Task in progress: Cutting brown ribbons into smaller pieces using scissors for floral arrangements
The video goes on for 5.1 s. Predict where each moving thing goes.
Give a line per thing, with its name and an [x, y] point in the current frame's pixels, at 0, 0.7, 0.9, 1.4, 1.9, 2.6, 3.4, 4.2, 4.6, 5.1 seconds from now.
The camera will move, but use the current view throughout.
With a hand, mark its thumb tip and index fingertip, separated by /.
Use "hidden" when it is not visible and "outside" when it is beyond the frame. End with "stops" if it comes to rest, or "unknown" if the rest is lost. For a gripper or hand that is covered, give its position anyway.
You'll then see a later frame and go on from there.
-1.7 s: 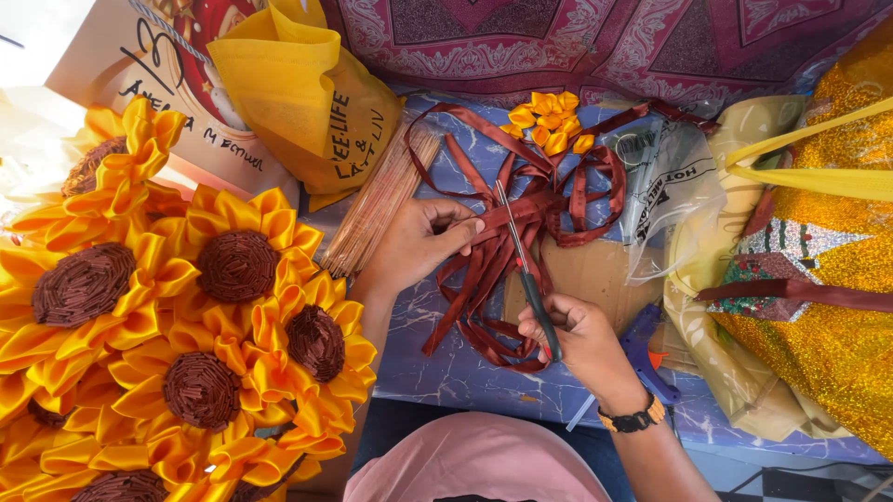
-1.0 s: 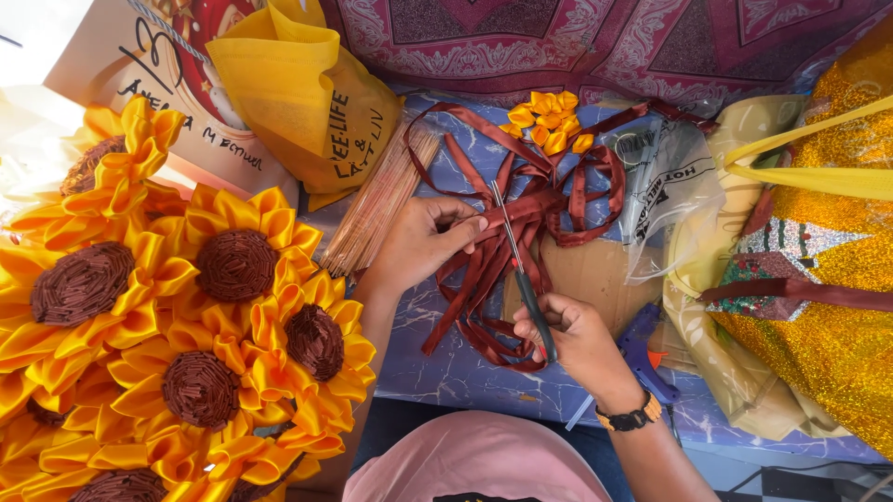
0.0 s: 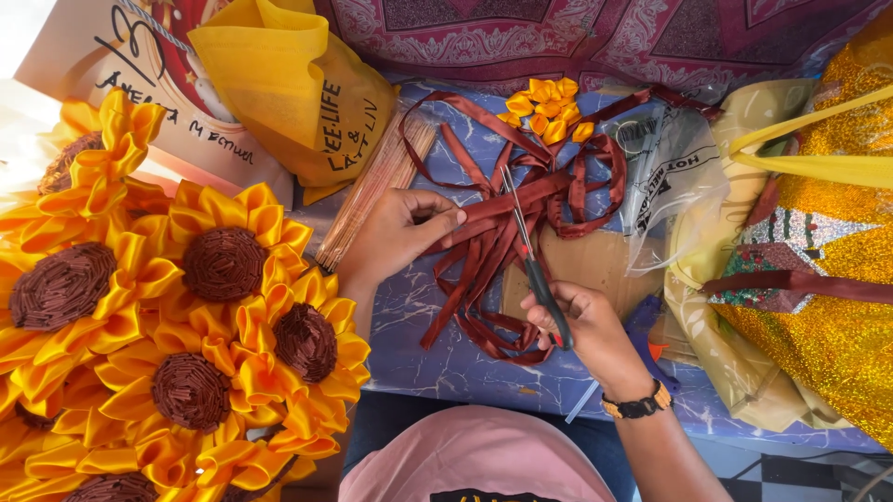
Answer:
black and red scissors: [532, 262] [526, 265] [521, 265] [516, 266] [509, 269] [518, 268] [509, 267] stops
right hand: [521, 309]/[525, 308] [518, 314]/[520, 313] [512, 314]/[515, 312] [507, 317]/[511, 316] [504, 323]/[507, 318] [513, 313]/[513, 316] [503, 317]/[507, 316] stops

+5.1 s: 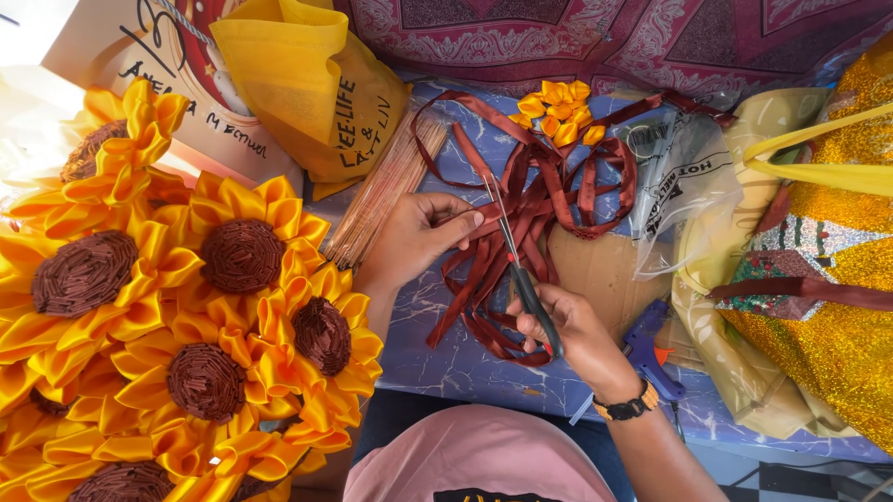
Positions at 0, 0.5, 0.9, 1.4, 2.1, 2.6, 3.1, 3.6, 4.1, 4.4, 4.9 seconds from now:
black and red scissors: [516, 266] [513, 268] [528, 260] [521, 261] [515, 264] [509, 266] [505, 264] [506, 266] [503, 269] stops
right hand: [512, 319]/[512, 313] [506, 320]/[513, 312] [516, 306]/[519, 304] [511, 311]/[516, 309] [505, 312]/[511, 310] [501, 314]/[506, 312] [495, 317]/[503, 314] [494, 315]/[504, 312] [496, 316]/[496, 314] [493, 317]/[499, 314] [489, 316]/[495, 315]

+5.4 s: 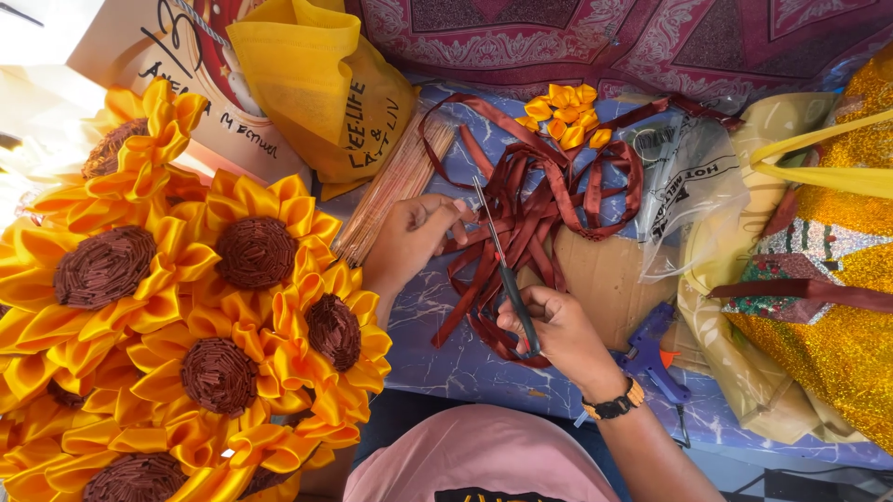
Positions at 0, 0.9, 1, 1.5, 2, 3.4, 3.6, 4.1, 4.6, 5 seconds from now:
black and red scissors: [505, 271] [655, 300] [673, 303] [677, 306] [631, 291] [618, 257] [656, 296] stops
long brown satin ribbon: [504, 237] [573, 269] [573, 269] [573, 269] [573, 269] [544, 251] [557, 257] [566, 265] [581, 267] [582, 262]
coiled bundle of brown ribbon: [601, 188] [601, 188] [591, 182] [557, 148] [401, 173] [425, 186] stops
left hand: [463, 205]/[474, 222] [571, 252]/[568, 244] [578, 252]/[581, 238] [523, 158]/[531, 156] [393, 230]/[385, 223] [518, 171]/[523, 140] [549, 195]/[552, 151] [568, 181]/[580, 167] [552, 147]/[543, 158] [587, 178]/[602, 133]
right hand: [495, 316]/[502, 314] [627, 327]/[616, 336] [637, 328]/[625, 337] [636, 330]/[622, 338] [592, 316]/[591, 319] [588, 277]/[598, 272] [604, 228]/[590, 224] [564, 201]/[567, 191] [597, 199]/[602, 201] [560, 194]/[539, 170]

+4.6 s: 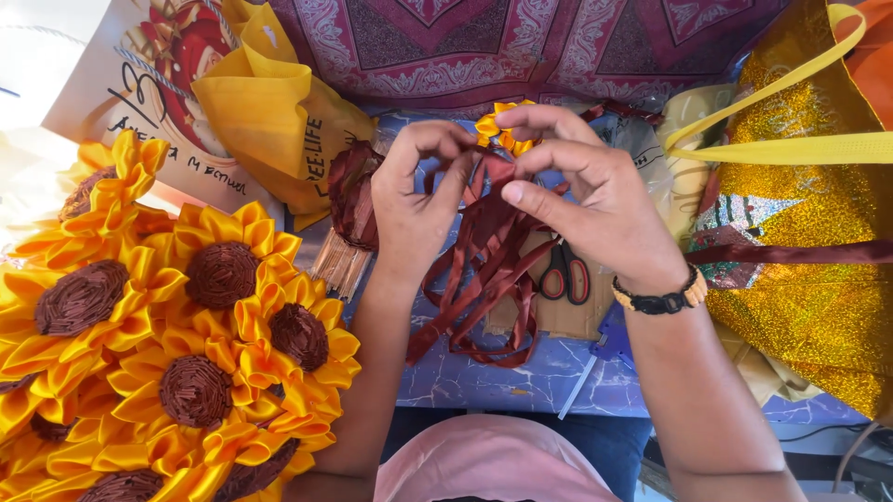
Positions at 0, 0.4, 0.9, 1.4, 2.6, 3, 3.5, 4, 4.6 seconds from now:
long brown satin ribbon: [488, 244] [491, 241] [479, 241] [477, 213] [509, 219] [500, 212] [494, 212] [502, 217] [492, 228]
left hand: [466, 151]/[457, 160] [491, 171]/[497, 132] [431, 133]/[420, 109] [274, 126]/[252, 98] [457, 142]/[432, 110] [501, 159]/[500, 144] [328, 100]/[321, 78] [458, 152]/[390, 117] [348, 118]/[354, 128]
right hand: [506, 189]/[510, 189] [485, 191]/[463, 173] [449, 268]/[449, 202] [489, 173]/[481, 168] [579, 157]/[567, 177] [517, 194]/[514, 200] [544, 197]/[532, 203] [566, 182]/[555, 182] [544, 215]/[534, 220]

